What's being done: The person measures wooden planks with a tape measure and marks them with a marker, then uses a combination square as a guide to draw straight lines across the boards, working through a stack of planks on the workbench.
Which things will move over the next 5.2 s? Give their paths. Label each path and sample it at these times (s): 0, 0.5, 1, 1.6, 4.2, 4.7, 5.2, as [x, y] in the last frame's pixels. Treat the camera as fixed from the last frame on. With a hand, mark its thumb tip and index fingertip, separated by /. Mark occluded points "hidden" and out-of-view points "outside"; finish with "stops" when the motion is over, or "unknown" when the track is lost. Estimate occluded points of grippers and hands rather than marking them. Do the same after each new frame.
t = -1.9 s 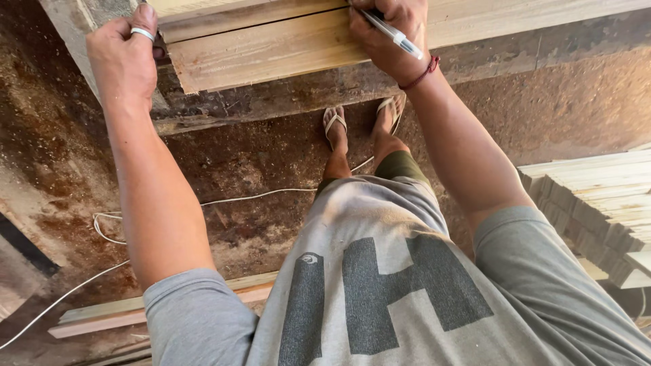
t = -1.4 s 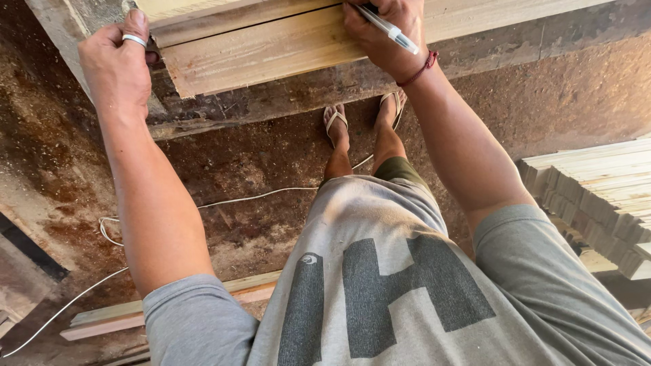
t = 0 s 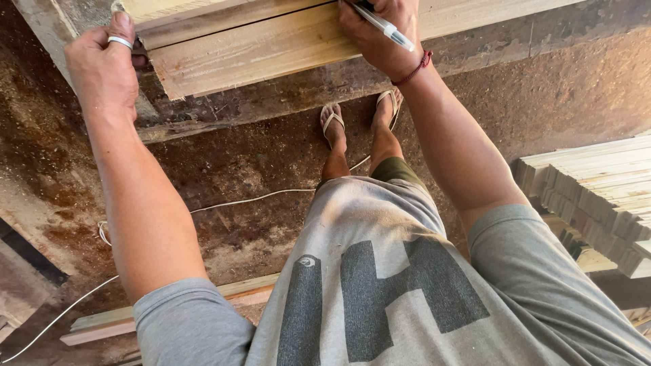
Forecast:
white marker pen with black tip: [378, 22] [398, 0] outside outside outside outside outside
left hand: [123, 10]/[138, 36] outside/[142, 12] outside outside outside outside outside
right hand: [346, 1]/[350, 6] outside outside outside outside outside unknown

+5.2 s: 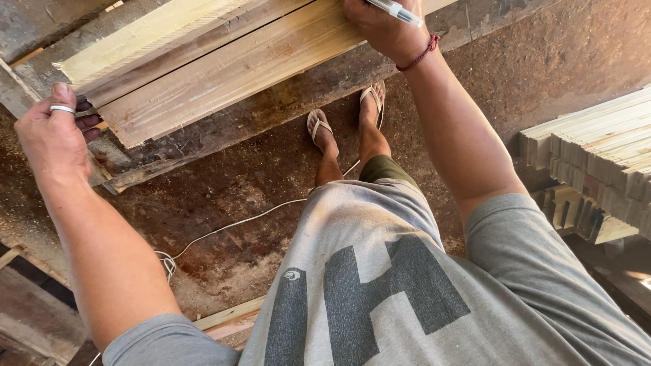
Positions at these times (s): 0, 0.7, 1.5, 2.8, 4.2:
left hand: [62, 86]/[76, 95] [70, 67]/[84, 77] [80, 56]/[93, 68] [101, 48]/[113, 59] [102, 23]/[119, 47]

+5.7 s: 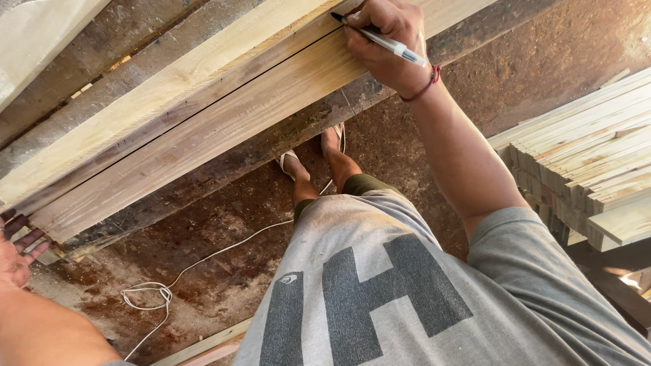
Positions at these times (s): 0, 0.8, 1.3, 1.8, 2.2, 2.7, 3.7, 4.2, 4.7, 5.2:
white marker pen with black tip: [378, 39] [406, 38] [455, 9] [452, 13] [456, 12] [500, 22] outside outside [590, 38] outside
left hand: outside/[12, 191] outside/[7, 198] outside/[9, 206] outside/[20, 202] [10, 189]/[41, 194] [49, 186]/[67, 191] outside outside outside outside
right hand: [352, 30]/[359, 24] [377, 17]/[386, 28] outside outside [435, 1]/outside [464, 8]/[466, 4] outside outside [582, 51]/[572, 17] outside

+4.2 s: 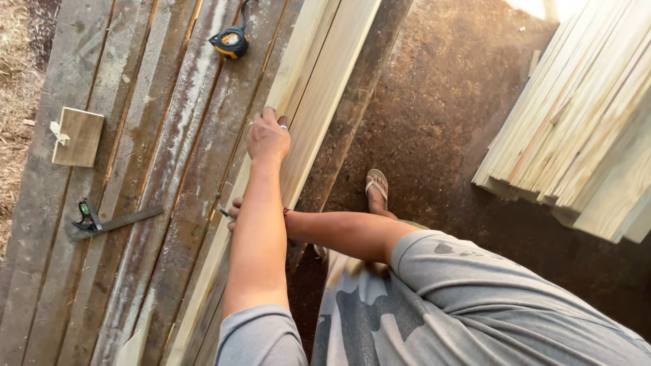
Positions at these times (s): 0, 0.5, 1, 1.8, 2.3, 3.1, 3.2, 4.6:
white marker pen with black tip: [226, 213] [324, 200] [363, 6] outside outside outside outside outside
left hand: [286, 118]/[272, 114] [292, 111]/[279, 110] [287, 112]/[272, 113] [293, 103]/[277, 111] [298, 105]/[283, 111] [301, 109]/[286, 114] [301, 117]/[288, 121] [301, 122]/[290, 128]
right hand: [238, 233]/[227, 224] [322, 214]/[301, 203] [346, 20]/[346, 9] [339, 2]/outside outside outside outside outside

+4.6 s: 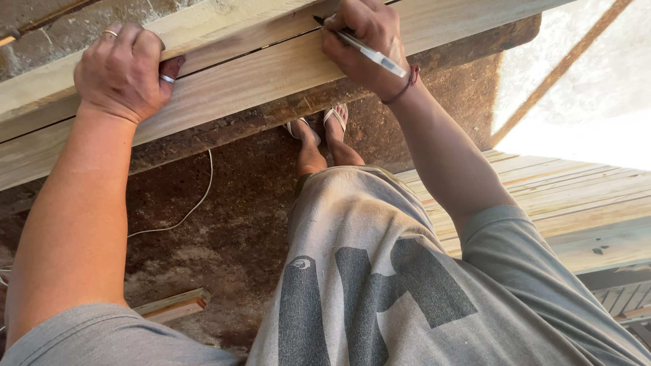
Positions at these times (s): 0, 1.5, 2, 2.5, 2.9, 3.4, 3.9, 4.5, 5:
white marker pen with black tip: [360, 47] [346, 54] [392, 53] [390, 50] [384, 54] [402, 74] [425, 50] [423, 35] [437, 42]
left hand: [168, 65]/[145, 62] [175, 71]/[149, 72] [168, 78]/[146, 81] [168, 91]/[141, 86] [163, 92]/[139, 90] [167, 96]/[144, 93] [160, 97]/[142, 90] [142, 104]/[120, 84] [139, 89]/[116, 77]
right hand: [328, 31]/[341, 26] [314, 40]/[322, 36] [361, 34]/[367, 34] [359, 28]/[366, 28] [358, 36]/[365, 32] [368, 60]/[382, 61] [392, 33]/[407, 32] [388, 26]/[401, 19] unknown

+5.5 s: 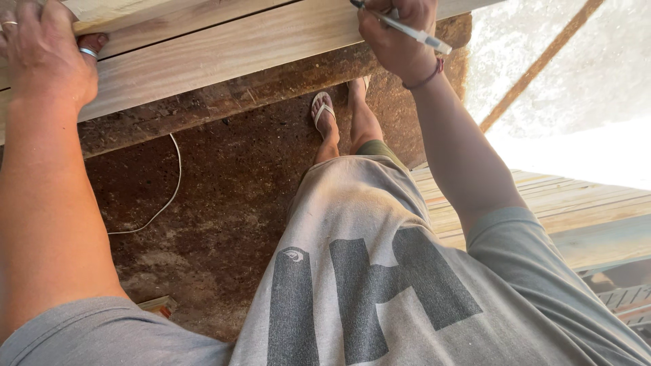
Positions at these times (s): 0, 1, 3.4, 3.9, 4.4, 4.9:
white marker pen with black tip: [402, 27] [390, 31] hidden hidden outside outside
left hand: [96, 43]/[65, 18] [97, 36]/[65, 9] [83, 53]/[62, 29] [84, 51]/[63, 29] [89, 44]/[62, 29] [69, 60]/[39, 52]

